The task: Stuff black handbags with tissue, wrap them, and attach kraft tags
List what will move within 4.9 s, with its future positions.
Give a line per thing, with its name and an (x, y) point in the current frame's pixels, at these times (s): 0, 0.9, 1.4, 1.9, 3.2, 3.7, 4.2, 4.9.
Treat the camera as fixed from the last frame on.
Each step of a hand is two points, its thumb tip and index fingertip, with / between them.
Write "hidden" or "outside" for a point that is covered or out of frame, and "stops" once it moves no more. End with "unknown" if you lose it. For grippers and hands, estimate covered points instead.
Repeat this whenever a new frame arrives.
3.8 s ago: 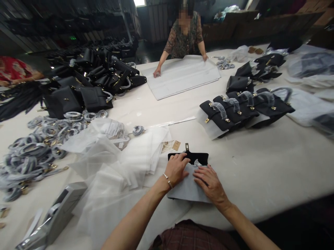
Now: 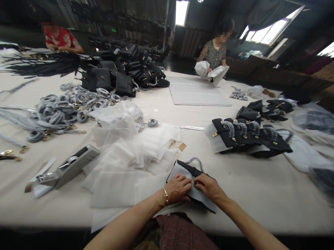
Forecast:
white foam wrapping sheet: (191, 186) (190, 187) (191, 187) (189, 187) (190, 189) (192, 189) (194, 193) (194, 197)
left hand: (192, 202)/(191, 187) (191, 199)/(194, 185) (191, 199)/(193, 187) (191, 199)/(192, 188) (193, 203)/(194, 179) (195, 199)/(194, 174) (192, 189)/(197, 180) (180, 207)/(187, 191)
right hand: (197, 184)/(194, 184) (197, 181)/(193, 182) (196, 182)/(195, 186) (195, 182)/(195, 185) (195, 185)/(196, 189) (193, 182)/(196, 189) (193, 185)/(195, 186) (203, 176)/(201, 177)

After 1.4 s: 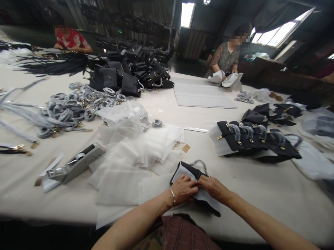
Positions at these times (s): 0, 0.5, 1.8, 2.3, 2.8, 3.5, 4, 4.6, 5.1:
black handbag with gold clasp: (195, 185) (194, 185) (196, 184) (194, 184) (193, 186) (195, 187) (200, 185) (204, 171) (210, 166)
white foam wrapping sheet: (194, 189) (193, 189) (193, 191) (195, 191) (197, 195) (197, 200) (199, 198) (199, 182) (204, 175)
left hand: (195, 202)/(197, 190) (195, 202)/(196, 190) (197, 206)/(198, 181) (199, 202)/(198, 176) (195, 191)/(201, 182) (184, 209)/(191, 193) (178, 203)/(187, 192) (180, 157)/(180, 156) (179, 150)/(178, 151)
right hand: (200, 184)/(199, 188) (199, 185)/(199, 187) (198, 187)/(200, 191) (197, 184)/(200, 191) (197, 188)/(199, 189) (207, 179)/(205, 179) (209, 169)/(207, 171) (221, 165)/(218, 165) (218, 168)/(217, 157)

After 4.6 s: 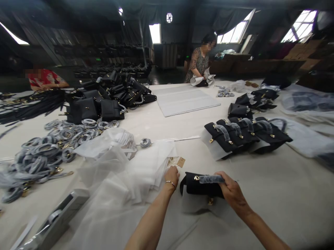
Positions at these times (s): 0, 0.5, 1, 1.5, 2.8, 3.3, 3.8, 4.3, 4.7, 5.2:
black handbag with gold clasp: (204, 189) (209, 179) (215, 182) stops
white foam wrapping sheet: (201, 204) (206, 191) (208, 196) stops
kraft paper tag with string: (181, 162) (178, 166) (188, 193) outside (207, 216) (208, 209) (208, 189) (203, 190) (206, 179) (198, 176)
left hand: (178, 175)/(178, 173) (173, 169)/(172, 170) unknown
right hand: (218, 178)/(216, 178) (217, 179)/(213, 166) unknown

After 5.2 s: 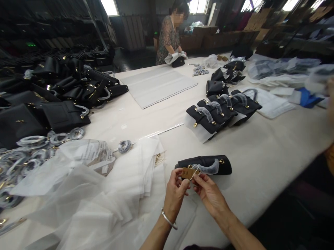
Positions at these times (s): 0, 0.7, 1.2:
black handbag with gold clasp: (206, 169) (199, 164) (204, 164)
white foam wrapping sheet: (201, 187) (200, 180) (208, 166)
left hand: (189, 181)/(187, 174) (186, 166)/(179, 159) (196, 156)/(187, 139)
right hand: (195, 175)/(196, 174) (220, 159)/(217, 159) (215, 140)/(219, 123)

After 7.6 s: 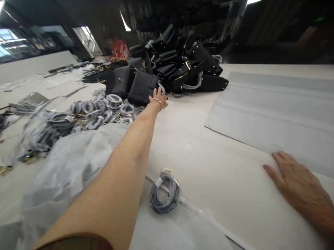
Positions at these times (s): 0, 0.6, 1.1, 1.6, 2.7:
black handbag with gold clasp: (143, 89) (158, 91) hidden hidden hidden
left hand: (167, 106)/(166, 97) (148, 54)/(141, 38) unknown
right hand: (267, 170)/(274, 155) (263, 165)/(266, 154) unknown

